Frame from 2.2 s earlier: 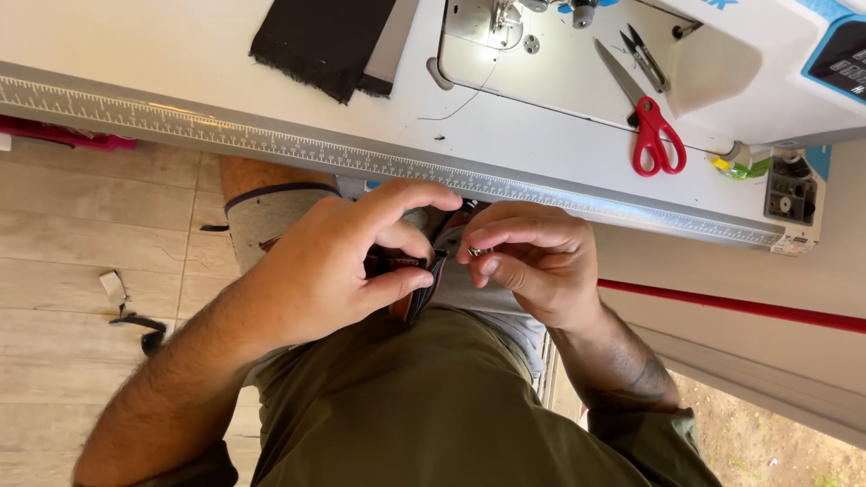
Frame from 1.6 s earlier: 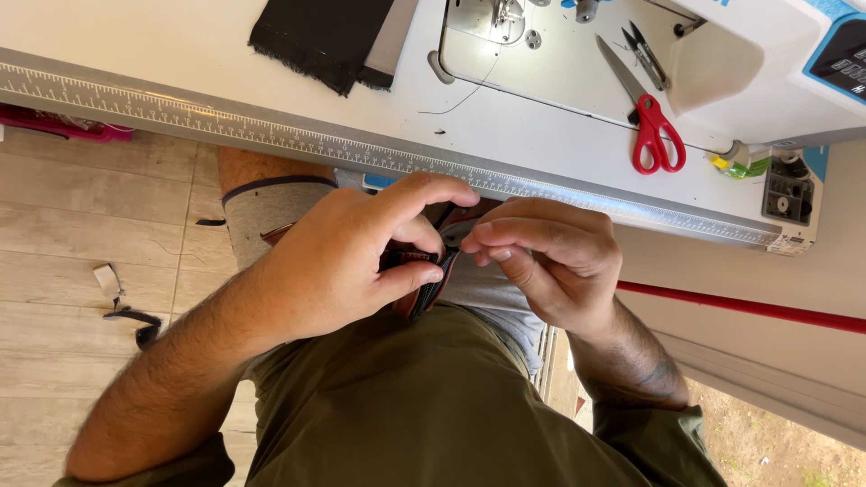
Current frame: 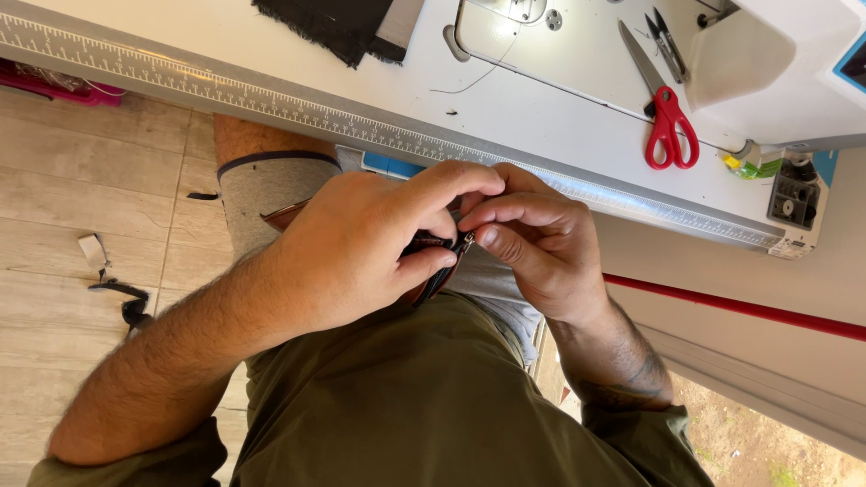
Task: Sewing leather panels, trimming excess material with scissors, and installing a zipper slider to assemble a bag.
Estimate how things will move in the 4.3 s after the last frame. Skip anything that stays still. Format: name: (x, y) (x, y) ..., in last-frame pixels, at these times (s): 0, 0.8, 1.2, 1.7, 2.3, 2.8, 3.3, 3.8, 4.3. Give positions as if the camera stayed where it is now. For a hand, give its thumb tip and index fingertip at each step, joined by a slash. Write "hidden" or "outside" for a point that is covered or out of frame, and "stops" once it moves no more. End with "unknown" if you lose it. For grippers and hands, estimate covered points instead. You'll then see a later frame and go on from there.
brown leather zipper panel with black lining: (433, 264) (433, 262) (433, 262) (431, 262) (427, 259) (428, 259) (426, 258) (421, 254) (419, 253)
left hand: (453, 264)/(493, 188) (452, 248)/(478, 185) (448, 241)/(469, 195) (448, 246)/(470, 199) (445, 245)/(469, 191) (444, 246)/(471, 190) (442, 249)/(469, 198) stops
right hand: (479, 231)/(465, 225) (481, 224)/(467, 219) (480, 222)/(465, 214) (473, 218)/(459, 217) (473, 220)/(459, 210) (463, 224)/(463, 214) stops

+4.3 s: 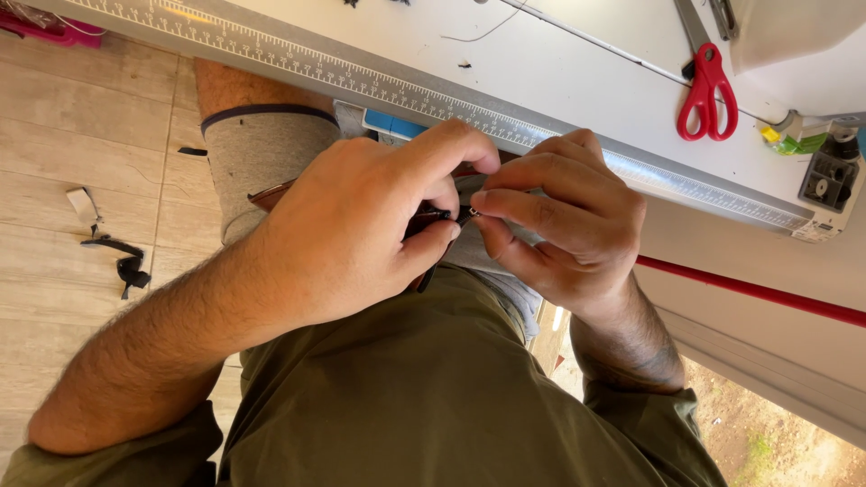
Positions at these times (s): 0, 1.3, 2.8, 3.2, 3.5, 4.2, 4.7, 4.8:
brown leather zipper panel with black lining: (428, 233) (463, 253) (457, 256) (459, 256) stops
metal zipper slider: (474, 211) (516, 186) (494, 200) (490, 201) (493, 201) (489, 206) (485, 214) (487, 214)
left hand: (450, 229)/(483, 176) (496, 195)/(489, 203) (487, 201)/(474, 208) (488, 204)/(479, 205) (486, 201)/(476, 206) (491, 214)/(477, 212) stops
right hand: (477, 199)/(482, 208) (515, 198)/(523, 175) (492, 215)/(506, 180) (492, 209)/(496, 200) (492, 222)/(505, 179) (500, 214)/(500, 204) (495, 218)/(492, 203) (490, 230)/(497, 209)

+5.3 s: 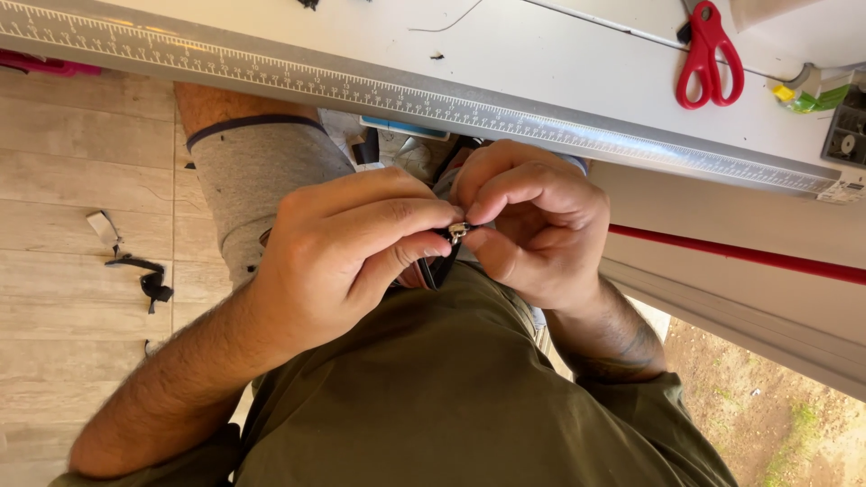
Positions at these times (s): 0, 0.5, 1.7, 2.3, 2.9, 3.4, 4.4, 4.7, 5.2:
brown leather zipper panel with black lining: (432, 268) (434, 269) (395, 274) (406, 241) (378, 223) (371, 218) stops
metal zipper slider: (457, 231) (461, 231) (523, 203) (479, 239) (467, 256) (459, 257) (451, 257) stops
left hand: (453, 236)/(455, 214) (459, 232)/(452, 225) (396, 427)/(399, 383) (401, 266)/(412, 264) (430, 266)/(432, 267) (436, 254)/(428, 263) (435, 256)/(424, 262) stops
right hand: (468, 225)/(480, 220) (473, 224)/(482, 226) (530, 207)/(534, 191) (488, 239)/(486, 228) (476, 252)/(472, 240) (470, 253)/(463, 233) (448, 243)/(452, 242) stops

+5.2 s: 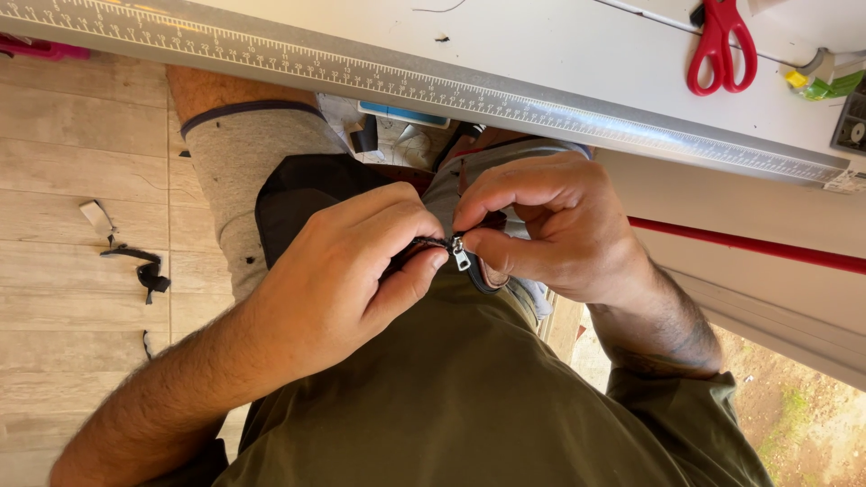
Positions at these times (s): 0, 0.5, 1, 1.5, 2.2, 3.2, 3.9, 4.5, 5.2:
brown leather zipper panel with black lining: (372, 207) (372, 204) (397, 230) (398, 229) (386, 215) (370, 206) (366, 248) (421, 211) (421, 256)
metal zipper slider: (459, 250) (455, 251) (448, 234) (438, 252) hidden hidden (481, 234) (484, 204) (451, 223)
left hand: (439, 249)/(428, 254) (441, 242)/(432, 247) (441, 223)/(431, 228) (449, 223)/(423, 231) (418, 186)/(401, 219) (416, 222)/(388, 148) (223, 328)/(261, 95) (370, 254)/(343, 193) (414, 332)/(419, 322)
right hand: (458, 236)/(462, 235) (450, 240)/(456, 239) (451, 227)/(455, 206) (442, 232)/(485, 189) (415, 231)/(419, 228) (422, 240)/(423, 236) (478, 203)/(494, 207) (478, 256)/(492, 208) (458, 239)/(458, 231)

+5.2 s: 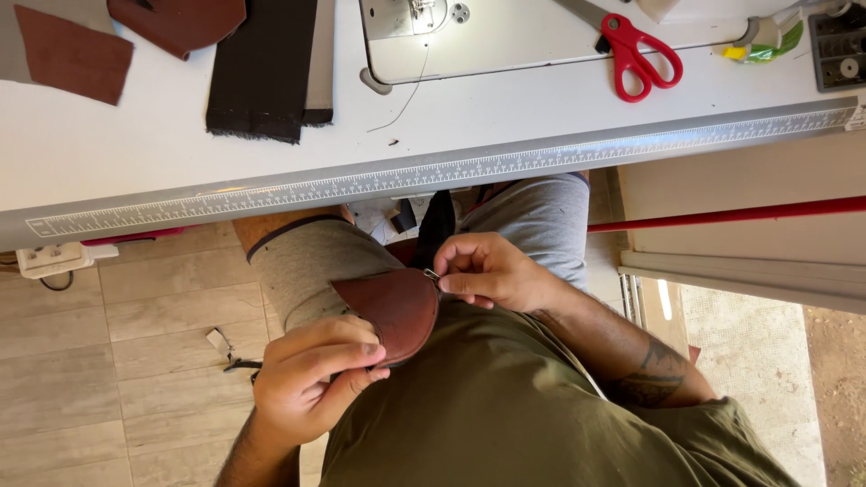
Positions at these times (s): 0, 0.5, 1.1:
brown leather zipper panel with black lining: (396, 306) (392, 329) (393, 331)
metal zipper slider: (432, 275) (441, 305) (444, 334)
left hand: (385, 362)/(377, 352) (386, 402)/(396, 403) (359, 379)/(363, 363)
right hand: (439, 285)/(440, 279) (443, 310)/(435, 306) (443, 340)/(447, 339)

